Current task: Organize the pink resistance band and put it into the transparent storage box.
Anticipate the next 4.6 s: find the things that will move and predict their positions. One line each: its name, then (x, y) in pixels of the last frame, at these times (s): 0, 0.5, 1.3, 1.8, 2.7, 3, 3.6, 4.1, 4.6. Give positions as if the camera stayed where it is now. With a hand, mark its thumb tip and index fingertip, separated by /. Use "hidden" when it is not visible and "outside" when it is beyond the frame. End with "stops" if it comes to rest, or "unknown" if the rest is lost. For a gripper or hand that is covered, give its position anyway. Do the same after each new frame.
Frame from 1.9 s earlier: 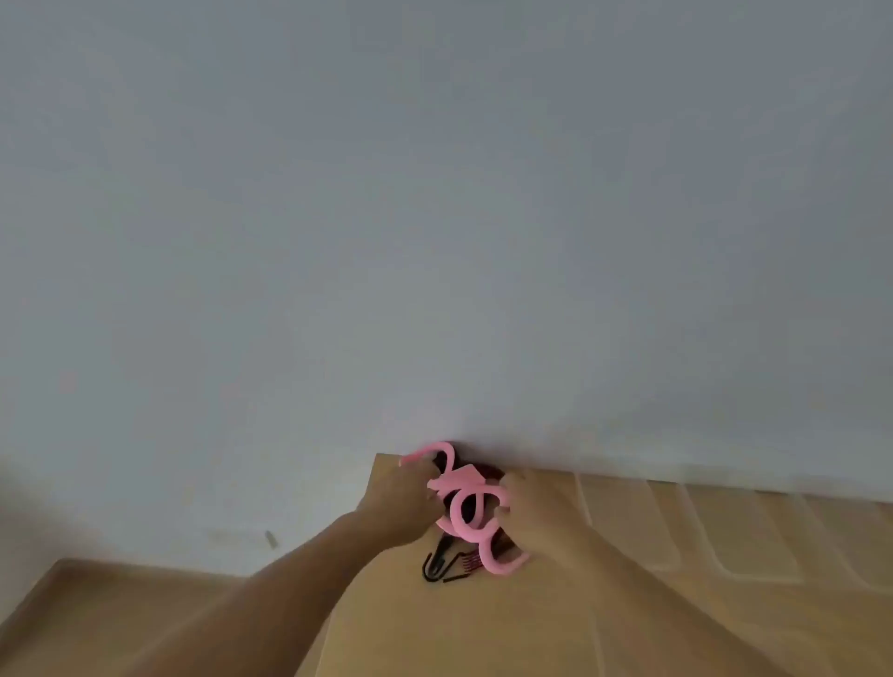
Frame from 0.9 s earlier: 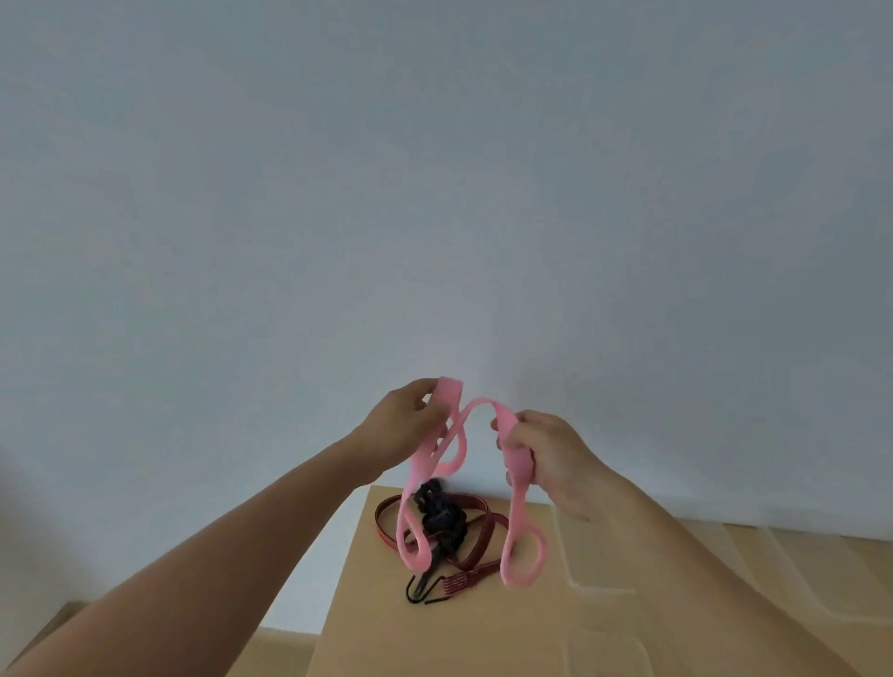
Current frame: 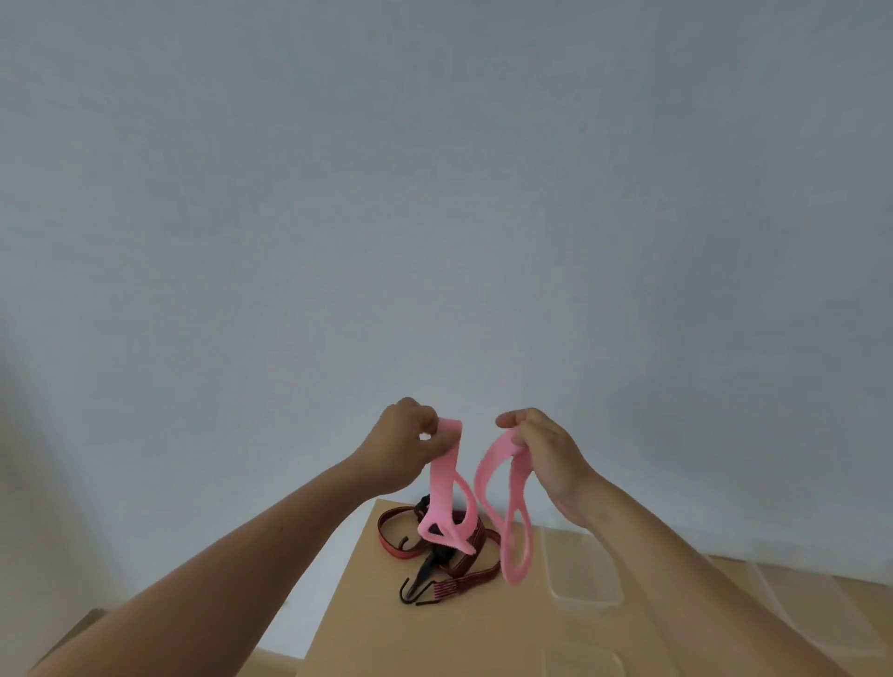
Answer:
pink resistance band: (445, 486) (436, 584) (369, 563) (387, 503) (448, 571) (544, 617) (592, 674) outside (574, 659)
pink resistance band: (508, 489) outside (437, 673) (439, 509) (471, 574) (565, 637) outside outside (519, 600)
left hand: (455, 427)/(432, 448) (452, 523)/(430, 543) (401, 539)/(396, 556) (435, 449)/(434, 472) (511, 517)/(512, 507) (560, 591)/(555, 581) (576, 660)/(557, 646) (576, 662)/(556, 648) (559, 647)/(543, 625)
right hand: (510, 433)/(495, 426) (480, 603)/(479, 604) (445, 644)/(444, 649) (482, 488)/(481, 497) (529, 506)/(540, 512) (561, 655)/(568, 640) outside (588, 598)/(586, 607) (567, 590)/(561, 596)

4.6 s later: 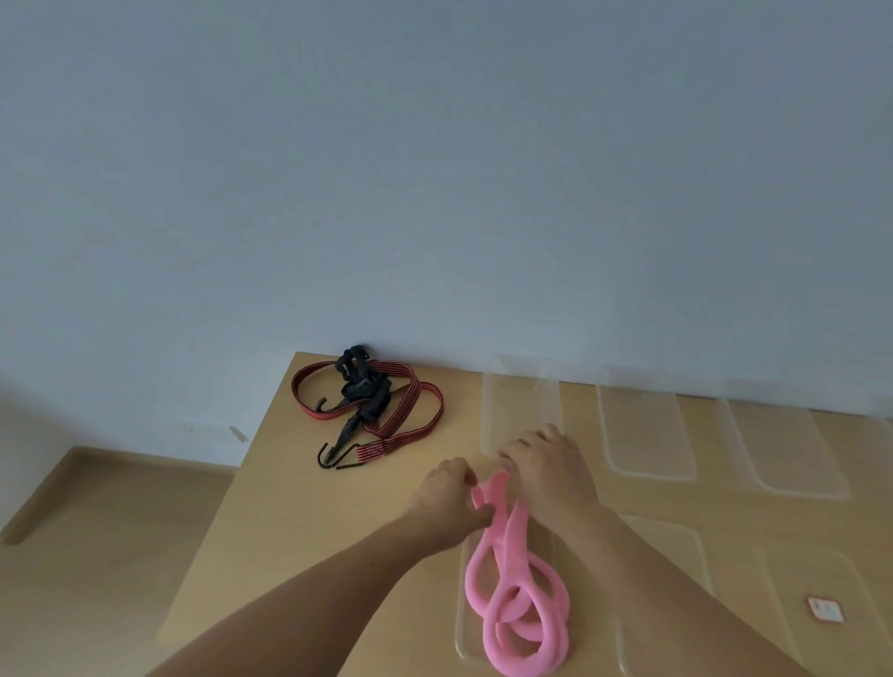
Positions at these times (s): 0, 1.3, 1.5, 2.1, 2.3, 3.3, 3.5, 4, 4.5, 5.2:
pink resistance band: (493, 551) (487, 531) stops
black bungee cord with hooks: (360, 391) (309, 297) (258, 257) (235, 331) (243, 356) (220, 333) (149, 276) (73, 284) (455, 411) hidden
red striped bungee strap: (398, 412) (398, 412) (398, 412) (398, 412) (398, 412) (288, 350) (239, 328) (160, 381) (448, 676) hidden
transparent storage box: (520, 409) (568, 439) (577, 445) stops
left hand: (491, 505)/(476, 483) (302, 345)/(302, 301) (251, 296)/(245, 297) (214, 272)/(263, 296) (266, 371)/(287, 363) (247, 304)/(262, 314) (180, 239)/(208, 248) (141, 313)/(144, 306) (525, 498)/(519, 454) unknown
right hand: (505, 452)/(500, 453) (282, 280)/(263, 262) (267, 231)/(249, 207) (221, 338)/(229, 341) (239, 326)/(243, 348) (240, 307)/(250, 288) (201, 306)/(191, 268) (173, 275)/(197, 279) (549, 320)/(551, 239) unknown

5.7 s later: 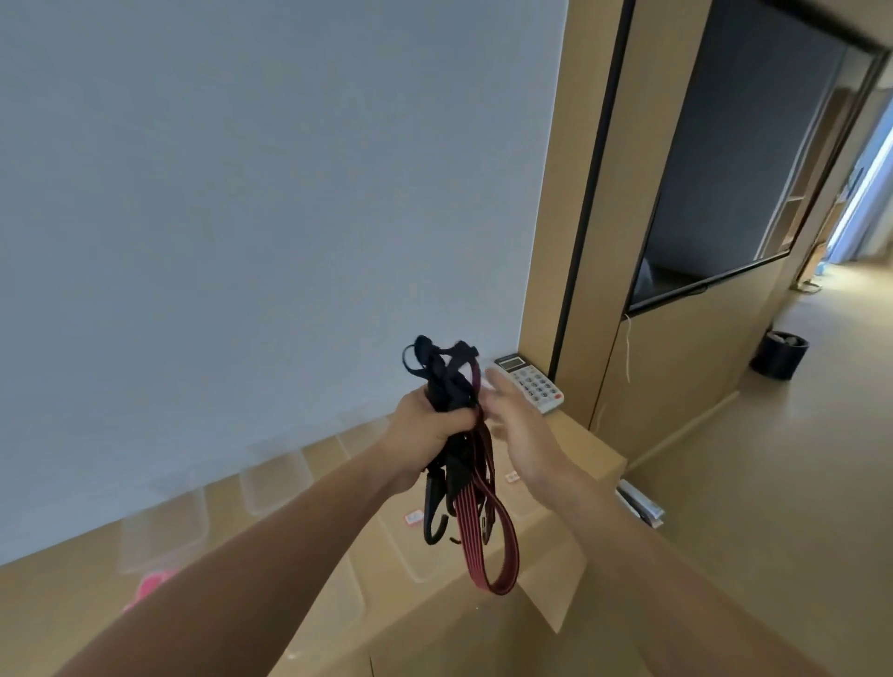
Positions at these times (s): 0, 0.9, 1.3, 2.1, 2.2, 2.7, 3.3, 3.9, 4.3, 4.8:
black bungee cord with hooks: (446, 419) (419, 400) (466, 437) (428, 477) (430, 473) (435, 469) (428, 495) hidden hidden hidden
red striped bungee strap: (484, 503) (459, 421) (523, 420) (514, 433) (513, 432) (516, 427) (528, 450) hidden hidden hidden
left hand: (477, 422)/(476, 413) (434, 402)/(434, 397) (470, 444)/(462, 444) (423, 496)/(385, 481) (427, 494)/(391, 476) (430, 490)/(398, 473) (262, 658)/(200, 639) unknown
right hand: (479, 399)/(466, 372) (444, 413)/(441, 423) (506, 420)/(505, 426) (501, 440)/(507, 412) (500, 444)/(501, 416) (501, 446)/(496, 424) (329, 605)/(307, 569) unknown

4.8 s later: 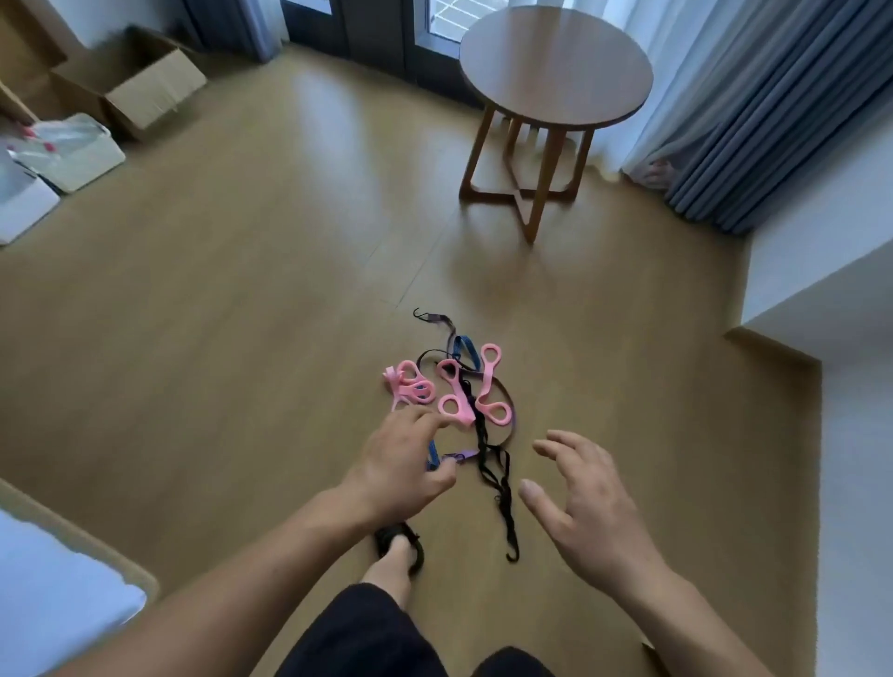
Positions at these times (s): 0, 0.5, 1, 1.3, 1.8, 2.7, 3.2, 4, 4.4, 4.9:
pink resistance band: (455, 394) (455, 394) (458, 394) (451, 378) (445, 386) (510, 266) (616, 231) outside outside hidden
pink resistance band: (488, 384) (488, 384) (488, 384) (488, 384) (488, 379) (572, 267) (745, 234) outside hidden hidden
left hand: (453, 457)/(451, 415) (437, 391)/(433, 382) (442, 413)/(441, 410) (452, 404)/(457, 391) (447, 382)/(446, 389) (502, 275)/(516, 272) (661, 185)/(663, 184) outside unknown
right hand: (522, 479)/(531, 438) (465, 405)/(472, 400) (468, 423)/(469, 418) (449, 386)/(451, 383) (482, 389)/(494, 392) (566, 280)/(565, 266) (766, 199)/(758, 189) outside unknown

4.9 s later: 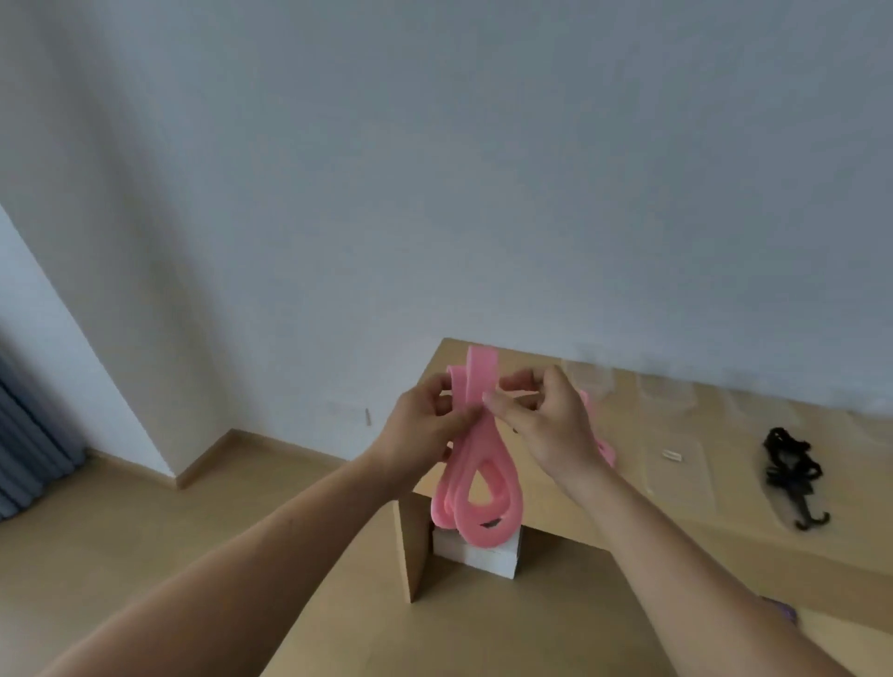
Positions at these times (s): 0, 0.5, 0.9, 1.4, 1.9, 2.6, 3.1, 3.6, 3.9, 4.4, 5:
pink resistance band: (455, 454) (575, 435) (597, 426) (599, 445) (580, 460) (584, 457) (570, 448) (570, 448) hidden hidden hidden
pink resistance band: (483, 447) (599, 414) (622, 400) (658, 417) (673, 441) (680, 456) (681, 442) hidden hidden hidden hidden
left hand: (480, 402)/(476, 383) (594, 394)/(595, 380) (616, 395)/(613, 406) (610, 411)/(614, 416) (598, 430)/(595, 417) (604, 439)/(603, 431) (546, 416)/(537, 396) (208, 576)/(178, 543) outside outside outside
right hand: (484, 391)/(507, 379) (590, 397)/(599, 408) (624, 394)/(629, 397) (659, 413)/(657, 415) (673, 434)/(672, 442) (677, 447)/(687, 445) (590, 415)/(592, 394) (255, 553)/(251, 507) outside outside outside

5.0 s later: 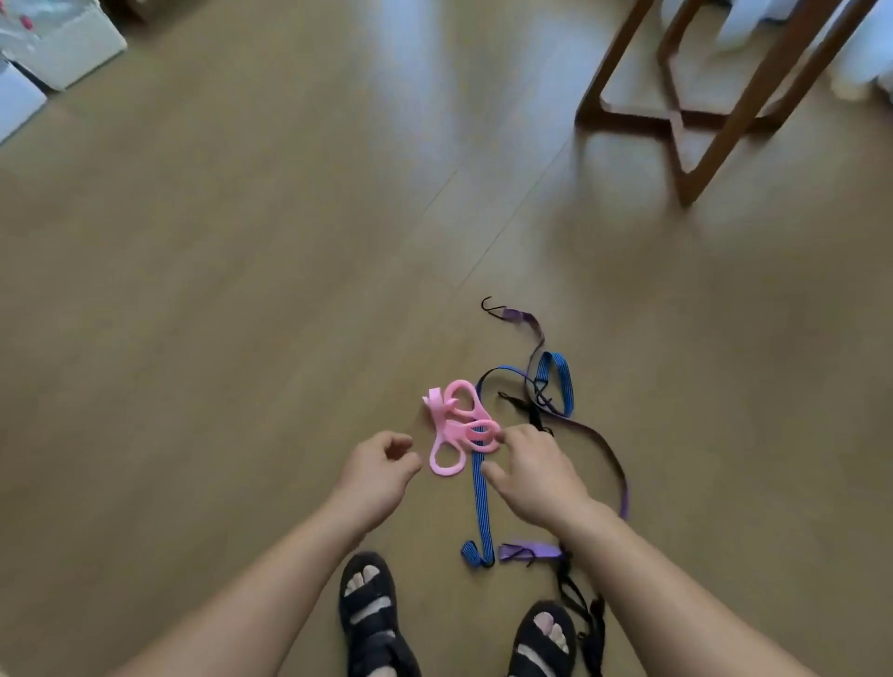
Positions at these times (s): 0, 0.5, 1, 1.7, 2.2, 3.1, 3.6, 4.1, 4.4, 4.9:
pink resistance band: (472, 416) (466, 413) (418, 426) (367, 444) (381, 418) hidden hidden hidden hidden hidden
pink resistance band: (442, 430) (442, 430) (442, 430) (427, 418) (509, 409) hidden hidden hidden hidden hidden
left hand: (416, 457)/(416, 443) (421, 443)/(427, 445) (411, 401)/(421, 399) (364, 417)/(368, 421) (370, 407)/(382, 362) unknown
right hand: (483, 454)/(491, 435) (469, 433)/(469, 425) (433, 455)/(432, 473) (420, 420)/(424, 430) (498, 377)/(492, 388) unknown

